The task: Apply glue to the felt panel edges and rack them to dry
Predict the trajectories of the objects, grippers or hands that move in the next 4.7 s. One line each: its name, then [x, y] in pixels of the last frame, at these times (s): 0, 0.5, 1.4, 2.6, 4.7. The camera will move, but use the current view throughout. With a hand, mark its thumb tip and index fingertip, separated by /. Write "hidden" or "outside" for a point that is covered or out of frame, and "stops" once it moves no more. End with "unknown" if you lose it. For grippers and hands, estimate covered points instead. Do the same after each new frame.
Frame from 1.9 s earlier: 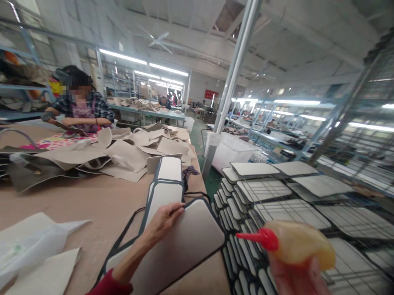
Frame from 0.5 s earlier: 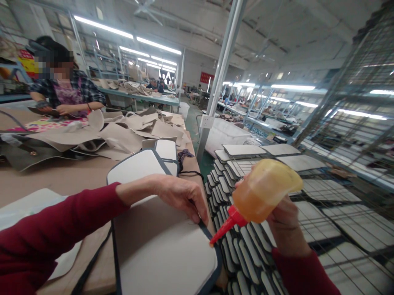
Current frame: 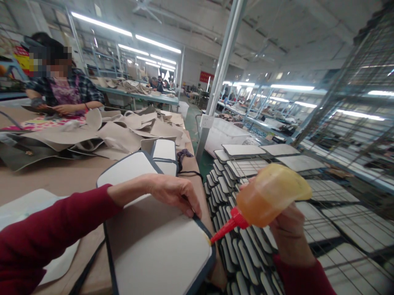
glue squeeze bottle with red nozzle: [268, 196] [277, 199] [265, 210] [265, 202] [252, 209]
white felt panel with dark edge: [154, 234] [153, 224] [142, 215] [161, 216] [174, 191]
left hand: [199, 225]/[204, 230] [190, 198]/[197, 201] [182, 181]/[186, 184] [180, 172]/[181, 175] [179, 156]/[178, 155]
right hand: [273, 196]/[264, 178] [278, 205]/[284, 188] [266, 216]/[272, 208] [265, 204]/[272, 204] [254, 215]/[256, 208]

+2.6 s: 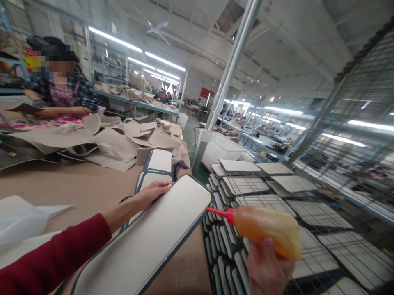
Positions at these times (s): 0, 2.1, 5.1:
glue squeeze bottle with red nozzle: [265, 229] [251, 236] [220, 220]
white felt panel with dark edge: [151, 238] [167, 207] [197, 177]
left hand: [177, 188]/[176, 191] [176, 170]/[176, 168] [175, 168]/[176, 165]
right hand: [264, 232]/[272, 231] [253, 243]/[255, 234] [232, 225]/[225, 219]

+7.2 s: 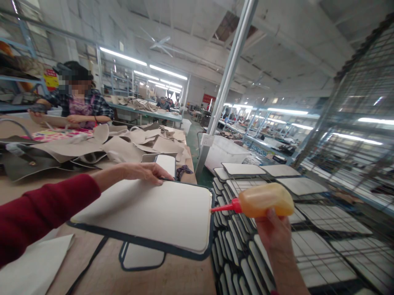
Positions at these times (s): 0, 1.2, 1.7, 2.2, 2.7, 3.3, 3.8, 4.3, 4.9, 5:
glue squeeze bottle with red nozzle: [263, 201] [272, 226] [273, 231] [270, 228] [254, 228] [247, 230] [244, 238] [226, 248] [248, 233] [237, 240]
white felt panel with dark edge: [151, 213] [145, 209] [156, 220] [158, 225] [167, 221] [174, 214] [181, 208] [182, 199] [181, 205] [181, 204]
left hand: [164, 185]/[174, 184] [157, 185]/[168, 181] [163, 193]/[174, 186] [164, 196]/[173, 190] [169, 193]/[176, 187] [176, 188]/[178, 181] [180, 185]/[181, 177] [178, 179]/[179, 173] stops
right hand: [268, 205]/[270, 193] [274, 230]/[280, 222] [275, 236]/[283, 234] [270, 231]/[278, 231] [253, 231]/[257, 231] [246, 234]/[255, 231] [242, 242]/[250, 239] [228, 256]/[237, 245] [244, 238]/[255, 228] [233, 250]/[244, 236]

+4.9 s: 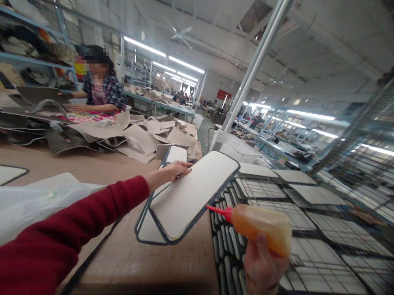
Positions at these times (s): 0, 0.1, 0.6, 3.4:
glue squeeze bottle with red nozzle: [259, 227] [247, 231] [293, 256] [268, 217]
white felt panel with dark edge: [194, 193] [194, 192] [187, 205] [198, 208]
left hand: [193, 172]/[194, 165] [192, 171]/[193, 165] [192, 177]/[191, 170] [197, 191]/[210, 184]
right hand: [255, 230]/[266, 224] [243, 239]/[254, 229] [304, 264]/[302, 255] [260, 221]/[275, 223]

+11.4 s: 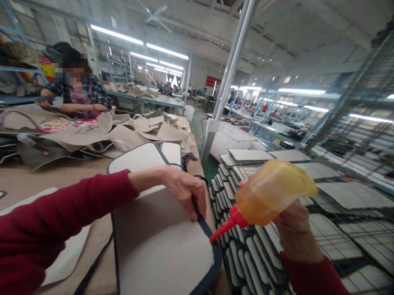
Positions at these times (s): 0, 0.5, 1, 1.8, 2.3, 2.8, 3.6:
glue squeeze bottle with red nozzle: [272, 193] [277, 196] [281, 200] [272, 201] [266, 207] [268, 216] [289, 189]
white felt panel with dark edge: [159, 234] [154, 233] [150, 219] [148, 214] [144, 209] [147, 198] [175, 210]
left hand: [195, 222]/[198, 236] [192, 222]/[198, 233] [188, 203]/[189, 209] [186, 185]/[187, 193] [182, 180]/[186, 186] [179, 168]/[182, 171] [184, 172]/[183, 175]
right hand: [282, 197]/[263, 174] [280, 201]/[270, 176] [281, 207]/[283, 185] [272, 206]/[276, 191] [262, 212]/[267, 205] [268, 219]/[267, 202] [288, 192]/[303, 181]

